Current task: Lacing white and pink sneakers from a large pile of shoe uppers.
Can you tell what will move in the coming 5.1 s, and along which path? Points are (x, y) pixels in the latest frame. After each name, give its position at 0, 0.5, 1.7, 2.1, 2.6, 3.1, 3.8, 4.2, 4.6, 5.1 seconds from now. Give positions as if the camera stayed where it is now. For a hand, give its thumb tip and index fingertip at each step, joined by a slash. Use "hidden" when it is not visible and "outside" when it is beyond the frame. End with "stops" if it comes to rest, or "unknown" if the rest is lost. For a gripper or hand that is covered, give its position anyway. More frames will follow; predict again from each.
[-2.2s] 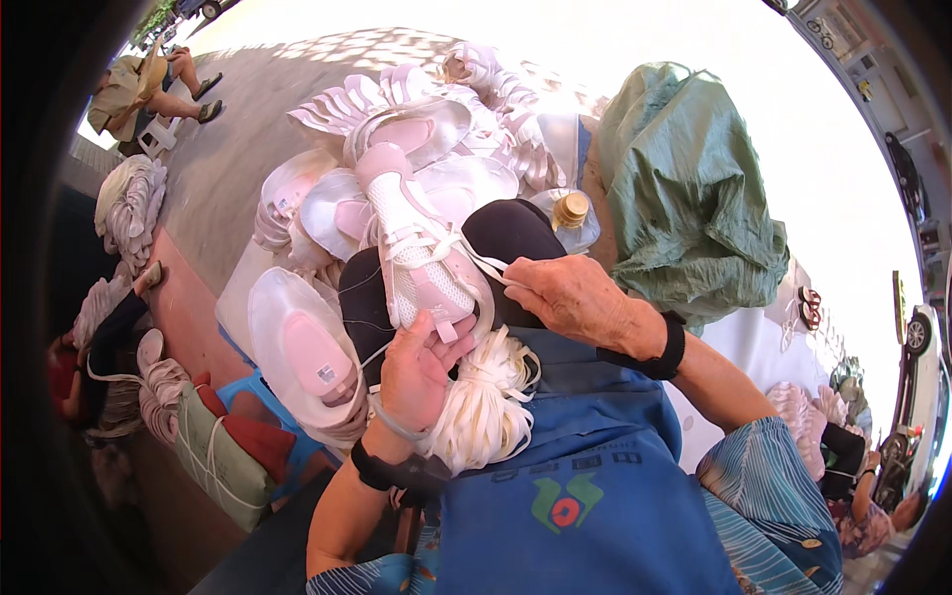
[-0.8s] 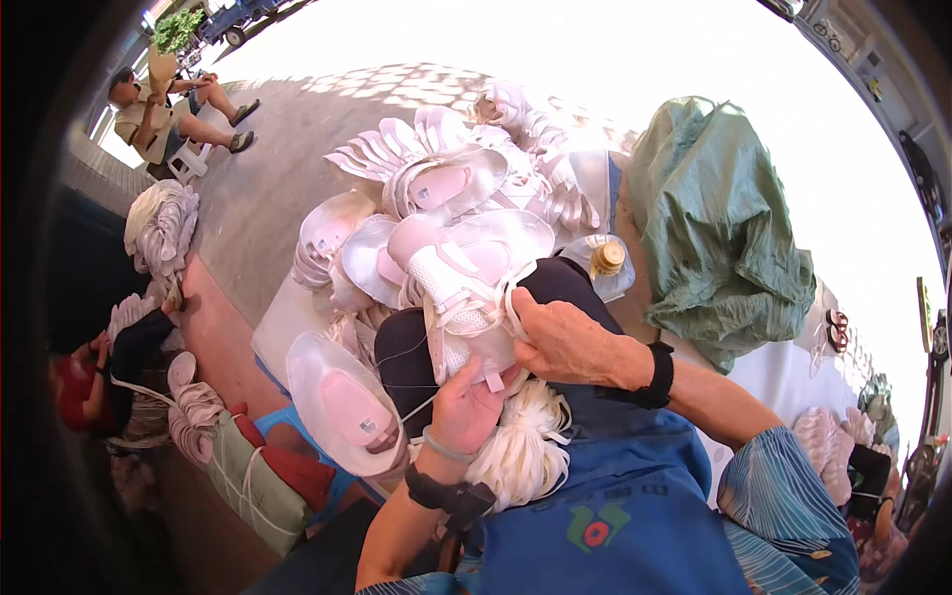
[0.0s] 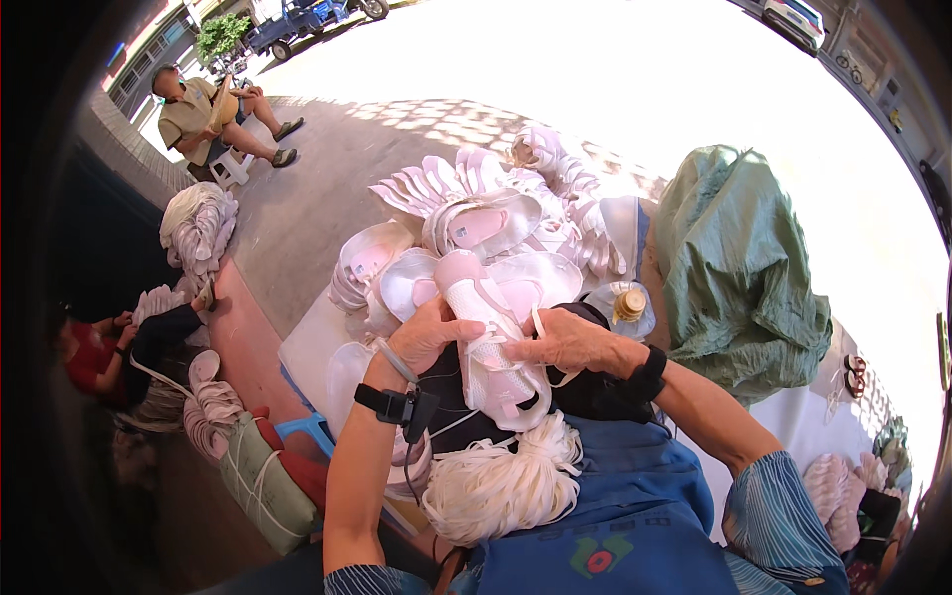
white flat shoelace: (506, 335) (513, 336) (523, 361) (520, 379) (536, 365) (500, 369) (447, 516) (347, 376) (280, 495) (289, 470)
left hand: (481, 325)/(485, 291) (486, 315)/(497, 295) (492, 354)/(532, 375) (498, 381)/(487, 359) (500, 357)/(496, 343) (389, 305)/(422, 315) (384, 440)/(482, 360) (212, 421)/(271, 434) (144, 491)/(183, 494) (143, 501)/(153, 502)
right hand: (507, 351)/(531, 357) (519, 391)/(551, 354) (555, 582)/(558, 555) (591, 391)/(593, 352) (937, 203)/(911, 201) (882, 193)/(816, 203) unknown

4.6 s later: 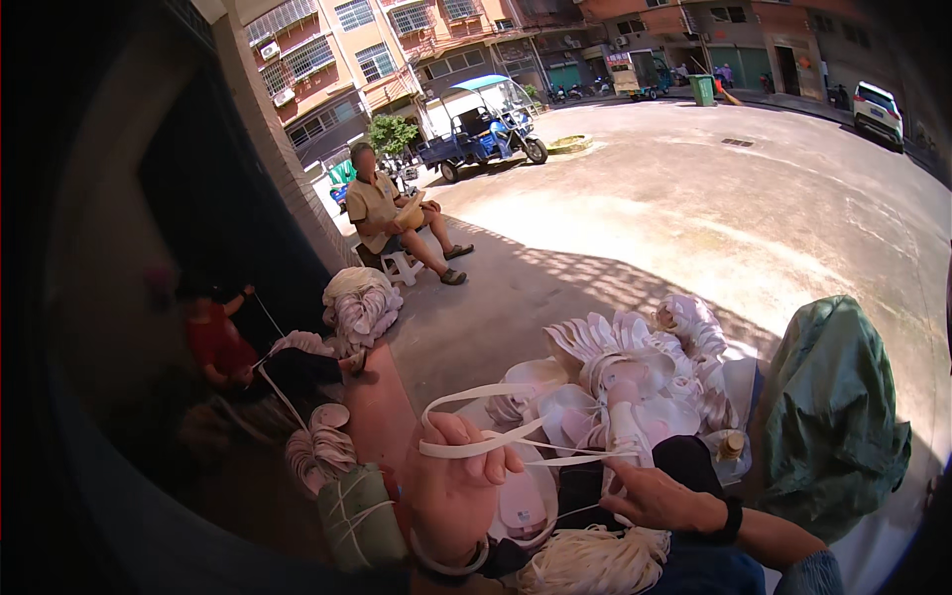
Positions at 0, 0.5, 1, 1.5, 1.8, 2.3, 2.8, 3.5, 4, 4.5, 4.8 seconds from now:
white flat shoelace: (535, 451) (516, 459) (537, 470) (620, 450) (643, 440) (630, 460) (627, 461) (623, 454) (629, 460) (633, 460) (623, 455)
left hand: (415, 432)/(457, 442) (359, 448)/(380, 450) (334, 428)/(350, 428) (322, 450)/(333, 449) (332, 438)/(346, 431) (596, 452)/(596, 456) (598, 462)/(596, 474) (559, 463)/(559, 455) (587, 482)/(589, 493) (598, 491)/(599, 497) (584, 471)/(586, 480)
right hand: (606, 507)/(606, 467) (587, 492)/(583, 457) (592, 504)/(602, 502) (812, 363)/(803, 384) (867, 355)/(858, 355) (667, 469)/(666, 454) (665, 466)/(664, 460) (705, 433)/(710, 432) (680, 518)/(679, 496) (683, 528)/(685, 520) (680, 506)/(686, 502)

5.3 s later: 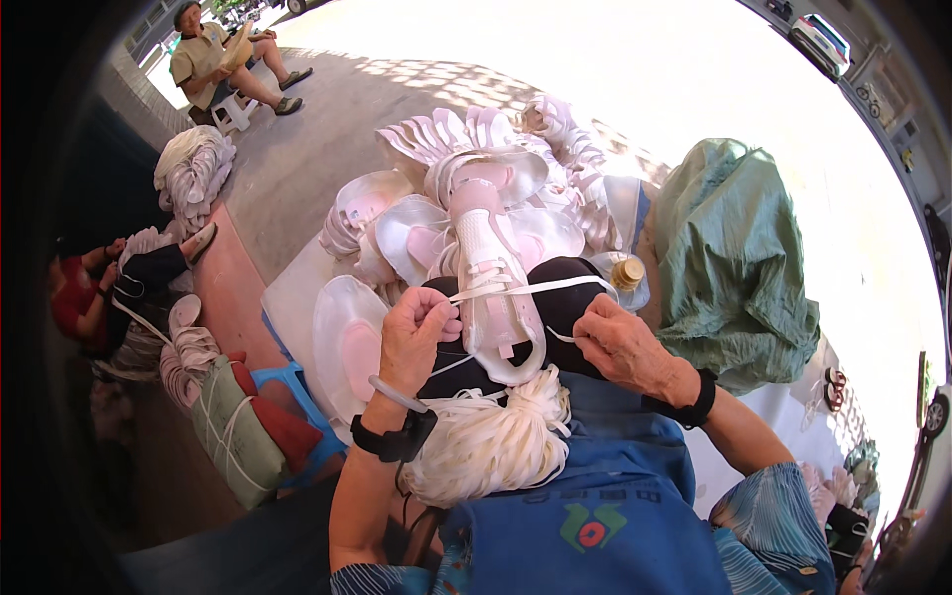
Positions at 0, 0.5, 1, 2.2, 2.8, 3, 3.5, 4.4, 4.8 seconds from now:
left hand: (447, 304)/(449, 306) (453, 304)/(456, 303) (455, 301)/(451, 296) (464, 315)/(455, 297) (458, 321)/(460, 291) (459, 319)/(460, 288) (460, 316)/(467, 301) (498, 317)/(496, 312) (520, 310)/(514, 300)
right hand: (582, 348)/(585, 345) (561, 325)/(560, 317) (533, 283)/(540, 275) (542, 292)/(544, 295) (537, 294)/(536, 293) (537, 288)/(537, 289) (532, 288)/(533, 292) (526, 328)/(542, 302) (539, 315)/(542, 300)

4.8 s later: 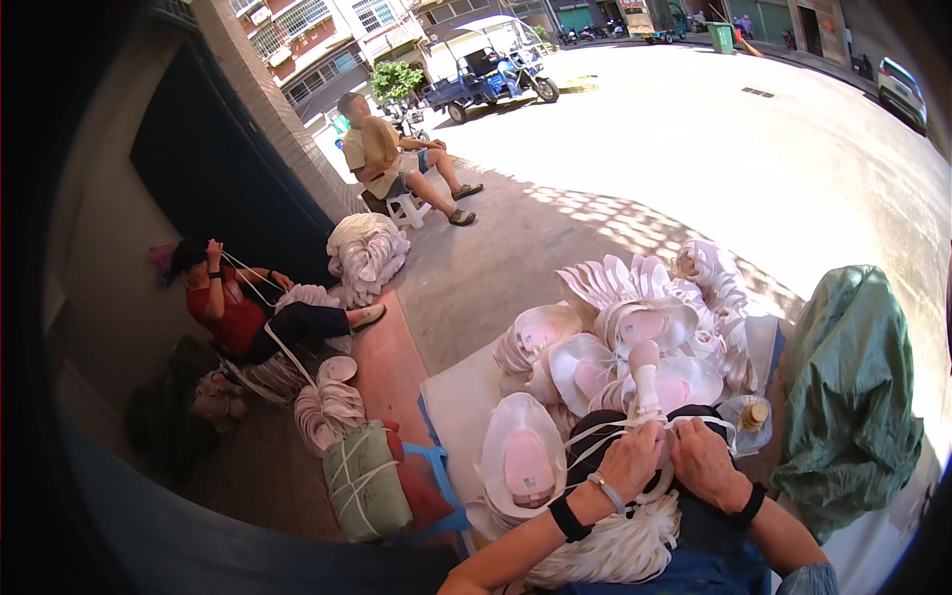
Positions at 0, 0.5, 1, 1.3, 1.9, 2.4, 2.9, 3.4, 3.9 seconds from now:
left hand: (660, 442)/(657, 434) (661, 436)/(656, 430) (661, 431)/(656, 428) (647, 438)/(640, 439) (653, 437)/(651, 436) (650, 451)/(651, 444) (645, 436)/(636, 430) (625, 390)/(610, 375) (660, 384)/(654, 392)
right hand: (674, 447)/(679, 436) (675, 446)/(674, 438) (673, 437)/(674, 429) (671, 441)/(675, 428) (662, 442)/(660, 429) (664, 462)/(662, 453) (660, 448)/(657, 436) (658, 434)/(645, 437) (686, 448)/(688, 455)

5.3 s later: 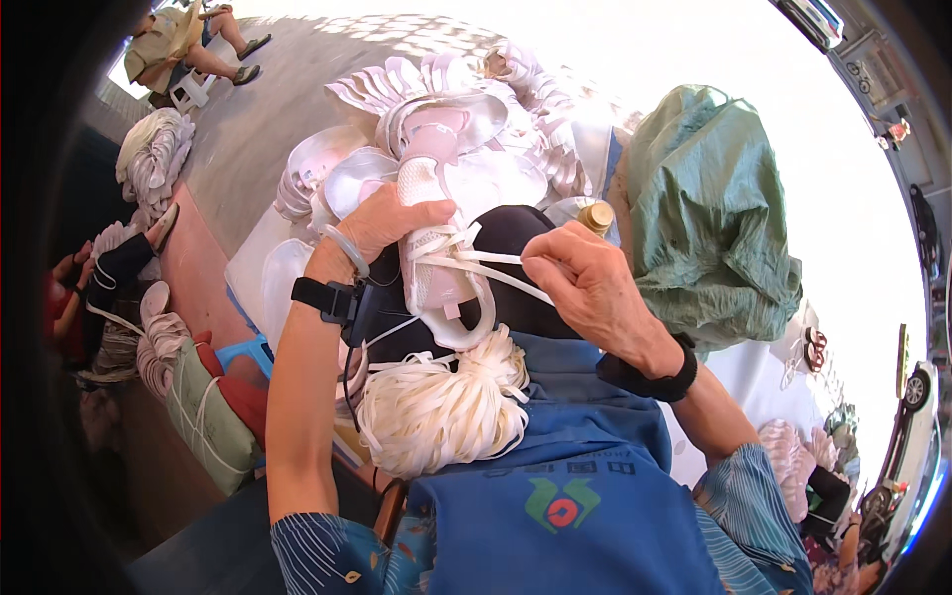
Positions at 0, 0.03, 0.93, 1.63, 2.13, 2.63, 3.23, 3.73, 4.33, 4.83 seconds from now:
white and pink sneaker upper: (439, 242) (439, 240) (440, 241) (436, 245) (436, 238) (436, 236) (437, 236) (436, 238) (429, 232) (420, 211)
white flat shoelace: (458, 253) (461, 252) (450, 257) (444, 258) (446, 256) (444, 256) (446, 255) (445, 256) (442, 253) (534, 281)
left hand: (452, 202)/(452, 203) (450, 203)/(451, 204) (447, 194)/(451, 194) (439, 190)/(451, 195) (437, 187)/(449, 192) (442, 194)/(453, 190) (442, 196)/(452, 188) (443, 193)/(452, 187) (442, 212)/(415, 178) (443, 243)/(412, 173)
right hand: (555, 259)/(554, 258) (523, 262)/(524, 256) (525, 366)/(533, 366) (463, 247)/(471, 239) (478, 247)/(482, 243) (463, 248)/(476, 239) (468, 244)/(476, 232) (470, 250)/(475, 238) (462, 263)/(484, 274) (442, 292)/(453, 268)

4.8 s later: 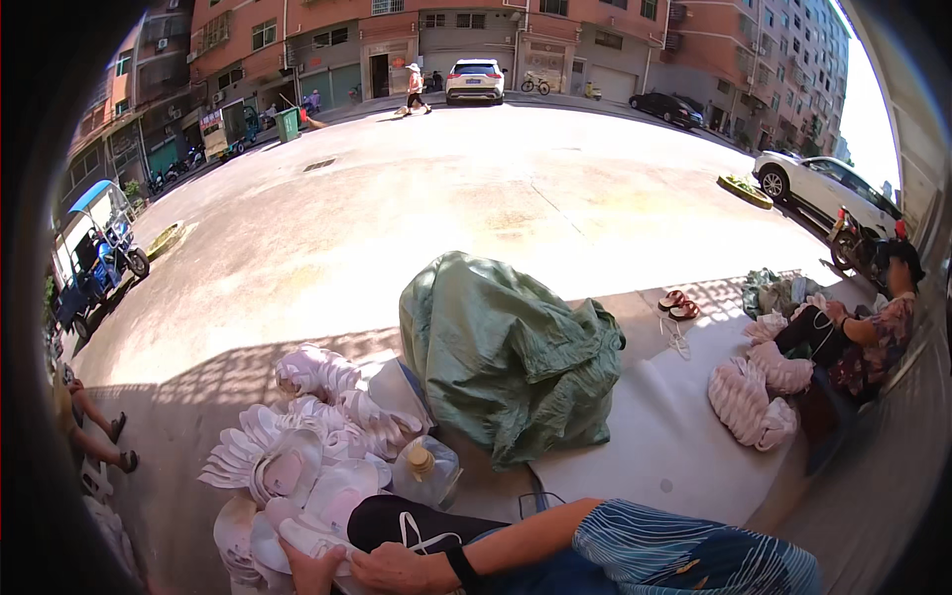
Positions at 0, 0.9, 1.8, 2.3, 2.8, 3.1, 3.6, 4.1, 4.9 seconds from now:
white and pink sneaker upper: (315, 541) (325, 539) (329, 547) (336, 555) (339, 556) (329, 553) (334, 546) (335, 546) (342, 547)
white flat shoelace: (411, 533) (426, 533) (435, 533) (422, 552) (350, 560) (338, 558) (355, 559) (357, 559) (363, 555)
left hand: (342, 552)/(292, 520) (344, 538)/(303, 516) (343, 537)/(316, 522) (336, 536)/(324, 535) (299, 553)/(294, 555) outside (375, 582)/(389, 577) (377, 582)/(388, 579) (370, 575)/(383, 560)
right hand: (367, 579)/(360, 562) (391, 590)/(384, 583) (383, 594)/(406, 578) outside (399, 566)/(399, 560) (382, 580)/(374, 551) (391, 563)/(381, 546) (390, 560)/(381, 548) (389, 554)/(381, 540)

